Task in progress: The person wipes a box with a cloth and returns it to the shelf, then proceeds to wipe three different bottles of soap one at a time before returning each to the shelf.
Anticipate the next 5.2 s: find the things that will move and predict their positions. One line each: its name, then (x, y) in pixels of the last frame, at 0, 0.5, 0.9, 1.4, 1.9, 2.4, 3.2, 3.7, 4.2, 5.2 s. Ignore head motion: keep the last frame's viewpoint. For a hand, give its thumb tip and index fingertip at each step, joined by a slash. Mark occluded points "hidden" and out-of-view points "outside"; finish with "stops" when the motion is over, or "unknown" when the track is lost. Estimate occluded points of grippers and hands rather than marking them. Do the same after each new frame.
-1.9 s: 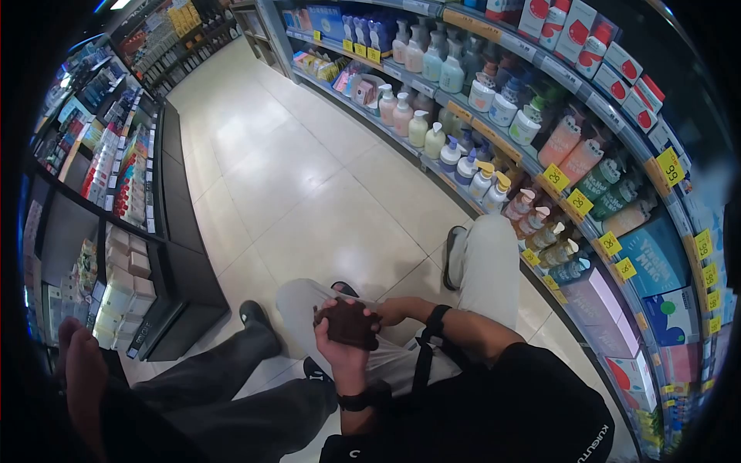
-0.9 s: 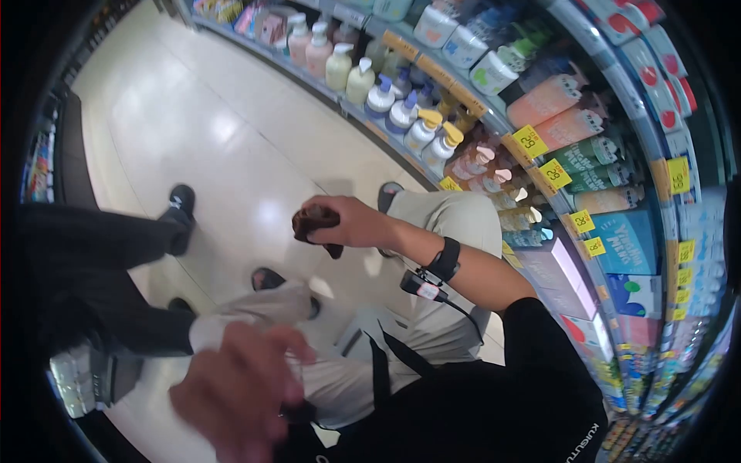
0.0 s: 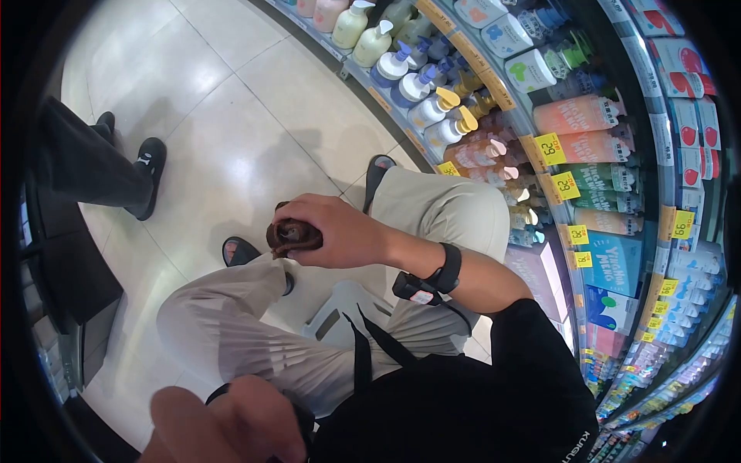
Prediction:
dark brown cloth: (294, 235) (298, 238) (296, 240) (291, 243) (290, 244) (282, 256) (202, 212) (153, 96) outside (310, 17)
pale gray plastic stool: (346, 311) (346, 311) (346, 311) (346, 311) (346, 311) (346, 311) (334, 308) (271, 237) (276, 179) (221, 173)
right hand: (297, 258)/(280, 224) (302, 260)/(285, 226) (301, 261)/(283, 229) (296, 264)/(277, 232) (296, 266)/(276, 235) (284, 284)/(261, 230) (310, 331)/(317, 329) (256, 221)/(269, 235) (272, 153)/(267, 192) (191, 152)/(195, 162)

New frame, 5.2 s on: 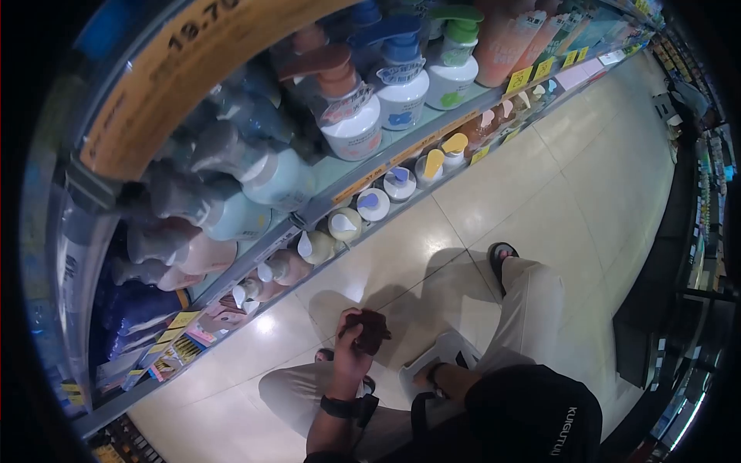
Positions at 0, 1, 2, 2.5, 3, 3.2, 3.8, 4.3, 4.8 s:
dark brown cloth: (368, 330) (340, 400) (300, 395) (354, 373) (319, 360) (294, 363) (328, 373) (351, 378) (344, 371)
light blue pump soap bottle: (273, 176) (273, 176) (279, 237) (390, 341) (355, 338) (344, 349) (315, 327) (324, 313) (346, 335)
left hand: (362, 329)/(360, 314) (326, 400)/(319, 385) (287, 396)/(273, 380) (332, 354)/(337, 312) (299, 349)/(300, 332) (279, 395)/(264, 330) (324, 388)/(300, 316) (290, 366)/(296, 312) (319, 402)/(316, 324)
right hand: (416, 385)/(420, 380) (369, 352)/(370, 342) (272, 297)/(278, 232) (367, 365)/(349, 326) (380, 371)/(354, 311) (380, 386)/(348, 327) (350, 373)/(338, 340) (353, 379)/(337, 306) (377, 380)/(340, 299)

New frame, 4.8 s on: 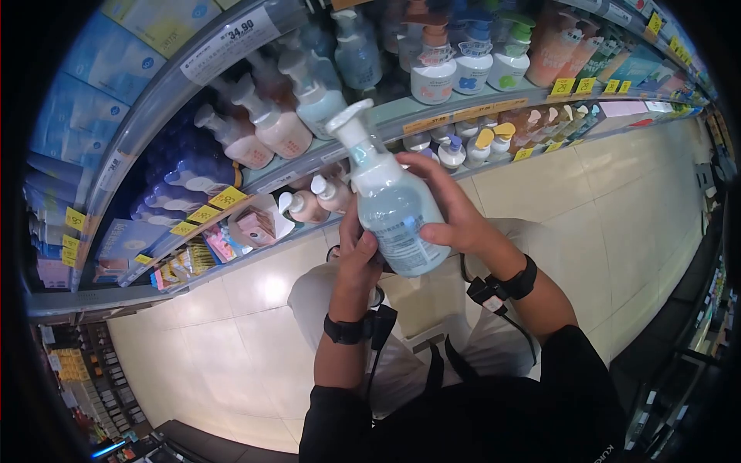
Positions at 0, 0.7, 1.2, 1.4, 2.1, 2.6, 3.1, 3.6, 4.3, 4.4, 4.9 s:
dark brown cloth: (380, 243) (375, 227) (376, 201) (396, 203) (423, 233) (361, 196) (351, 191) (358, 198) (369, 201) (373, 201) (420, 228)
light blue pump soap bottle: (394, 208) (394, 202) (415, 195) (425, 173) (444, 163) (414, 188) (414, 186) (424, 191) (420, 216) (420, 216) (428, 176)
left hand: (360, 233)/(375, 184) (401, 221)/(375, 182) (394, 197)/(379, 178) (399, 222)/(386, 191) (427, 237)/(403, 201) (366, 205)/(357, 185) (347, 197)/(339, 178) (357, 204)/(340, 183) (373, 207)/(342, 181) (371, 203)/(356, 180) (396, 199)/(373, 173)
right hand: (418, 228)/(408, 154) (410, 239)/(400, 176) (399, 203)/(412, 153) (411, 175)/(431, 135) (485, 153)/(473, 118) (444, 170)/(429, 151) (444, 148)/(431, 145) (452, 149)/(438, 148) (422, 173)/(413, 173) (428, 171)/(415, 175) (456, 136)/(443, 128)

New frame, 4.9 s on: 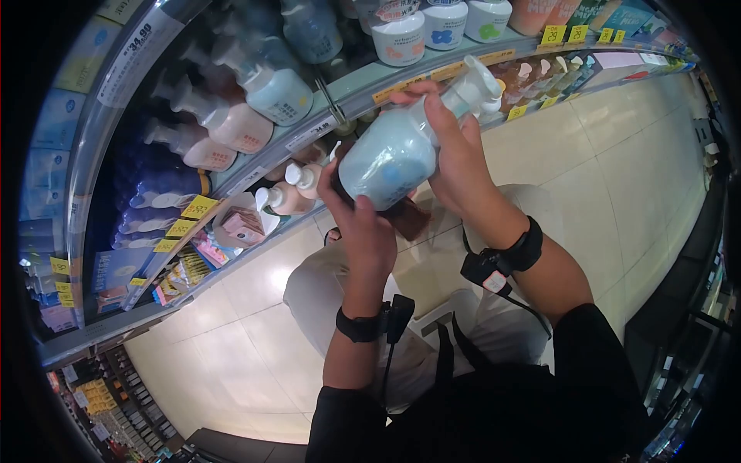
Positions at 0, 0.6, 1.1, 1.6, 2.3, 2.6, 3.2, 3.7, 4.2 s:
dark brown cloth: (399, 215) (362, 188) (384, 184) (346, 169) (345, 163) (337, 177) (343, 181) stops
light blue pump soap bottle: (397, 152) (431, 154) (415, 149) (419, 181) (415, 174) (406, 195) (411, 196) (420, 188) (424, 184)
left hand: (362, 186)/(337, 155) (431, 222)/(336, 156) (406, 221)/(411, 190) (325, 173)/(354, 150) (341, 180)/(368, 156) (338, 196)/(379, 170) (355, 199)/(378, 178) (356, 202)/(373, 178) (374, 201)/(370, 181)
right hand: (428, 96)/(412, 89) (474, 103)/(437, 83) (397, 130)/(405, 125) (423, 136)/(407, 125) (411, 143)/(406, 125) (407, 159)/(391, 139) (422, 119)/(417, 145) (424, 106)/(439, 130) (426, 106)/(421, 114)

